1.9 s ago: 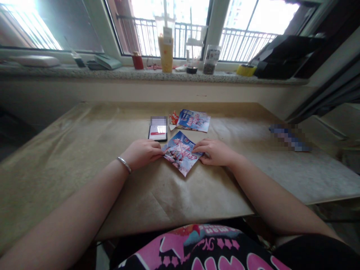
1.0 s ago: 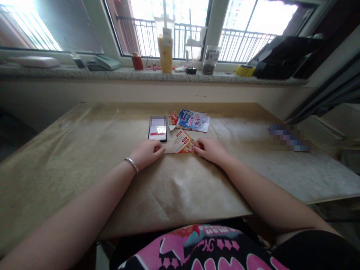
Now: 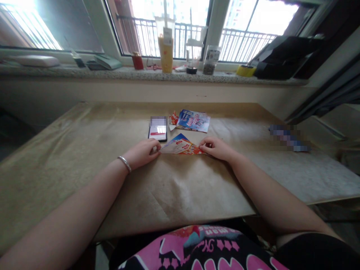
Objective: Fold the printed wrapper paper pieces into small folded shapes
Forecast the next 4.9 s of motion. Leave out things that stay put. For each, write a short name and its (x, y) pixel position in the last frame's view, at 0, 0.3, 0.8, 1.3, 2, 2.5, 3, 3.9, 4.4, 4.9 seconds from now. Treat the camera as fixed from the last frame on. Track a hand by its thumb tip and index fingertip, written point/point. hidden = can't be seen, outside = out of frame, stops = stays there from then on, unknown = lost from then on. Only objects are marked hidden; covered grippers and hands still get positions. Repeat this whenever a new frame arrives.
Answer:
left hand: (160, 153)/(159, 152) (158, 148)/(159, 149) (162, 150)/(164, 149) (168, 162)/(172, 151) (174, 169)/(179, 162) (179, 169)/(176, 167) (180, 170)/(173, 168) (174, 156)/(167, 160) (172, 153)/(166, 157) (172, 152)/(167, 155)
right hand: (200, 148)/(200, 150) (199, 149)/(198, 151) (198, 159)/(194, 157) (195, 160)/(190, 158) (191, 159)/(189, 160) (192, 162)/(189, 162) (189, 163)/(189, 160) (190, 157)/(188, 158) (189, 157)/(184, 157) (188, 156)/(183, 155)

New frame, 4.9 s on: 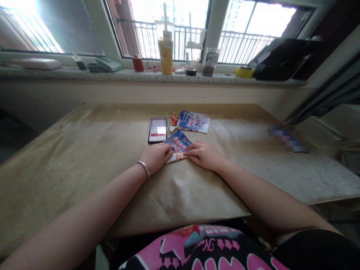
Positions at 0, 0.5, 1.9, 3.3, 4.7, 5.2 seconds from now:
left hand: (173, 153)/(167, 155) (172, 152)/(167, 154) (171, 158)/(173, 154) (177, 160)/(179, 153) (182, 166)/(188, 154) (182, 166)/(187, 154)

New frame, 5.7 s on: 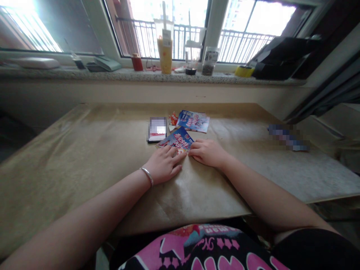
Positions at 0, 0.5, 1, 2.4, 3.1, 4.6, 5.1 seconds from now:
left hand: (182, 166)/(186, 153) (183, 166)/(186, 154) (183, 166)/(186, 153) (183, 166)/(187, 153) (182, 164)/(187, 157) (165, 158)/(172, 163) (160, 159)/(169, 163)
right hand: (192, 155)/(191, 156) (198, 153)/(196, 155) (206, 152)/(205, 154) (195, 155)/(191, 157) stops

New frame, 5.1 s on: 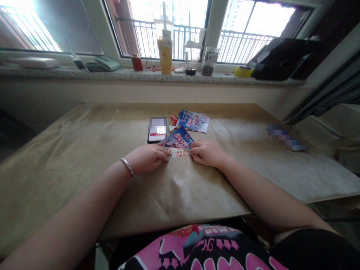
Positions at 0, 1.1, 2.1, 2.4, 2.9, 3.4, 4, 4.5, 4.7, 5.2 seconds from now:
blue printed square wrapper paper: (179, 144) (179, 144) (189, 152) (191, 154) (188, 158) (190, 147) stops
left hand: (160, 159)/(169, 163) (158, 158)/(164, 164) (174, 159)/(183, 160) (173, 157)/(182, 161) (171, 156)/(178, 153) (173, 161)/(182, 155) (173, 162)/(175, 157) (172, 160)/(178, 155) (171, 159)/(178, 157) (171, 158)/(182, 155)
right hand: (194, 155)/(192, 158) (207, 152)/(206, 155) (200, 146)/(193, 141) (199, 148)/(192, 143) (200, 149)/(195, 150) (205, 141)/(199, 142) (195, 157)/(193, 148) (197, 155)/(195, 156) (196, 157)/(196, 157) (196, 153)/(197, 156)

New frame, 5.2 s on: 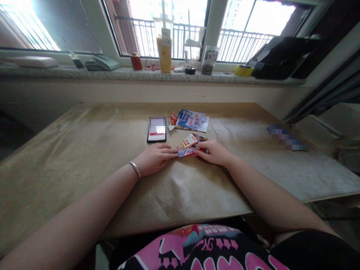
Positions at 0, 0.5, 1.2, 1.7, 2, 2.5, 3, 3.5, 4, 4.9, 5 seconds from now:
left hand: (171, 158)/(181, 155) (173, 161)/(183, 151) (173, 162)/(183, 156) (175, 162)/(184, 158) (176, 164)/(185, 158) (175, 163)/(185, 157) (174, 162)/(183, 159) (176, 161)/(183, 160) (175, 161)/(182, 160) (170, 161)/(180, 161) (170, 162)/(180, 161)
right hand: (195, 153)/(196, 156) (196, 148)/(198, 151) (198, 146)/(201, 148) (199, 147)/(202, 148) (197, 145)/(196, 144) (185, 153)/(188, 153) stops

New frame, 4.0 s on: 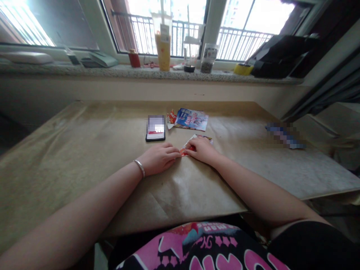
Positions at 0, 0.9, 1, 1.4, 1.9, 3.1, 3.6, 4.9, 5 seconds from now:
left hand: (175, 159)/(181, 158) (169, 160)/(179, 159) (169, 160)/(179, 159) (167, 160)/(177, 160) (165, 160)/(174, 162) (174, 162)/(182, 156) (174, 162)/(181, 158) (168, 157)/(177, 156) (167, 157)/(176, 157)
right hand: (184, 152)/(188, 151) (185, 151)/(188, 151) (185, 151)/(189, 151) (185, 151)/(189, 151) (186, 152)/(189, 152) (183, 155)/(181, 156) (188, 155)/(185, 156) (193, 153)/(189, 154) (194, 153)/(191, 155)

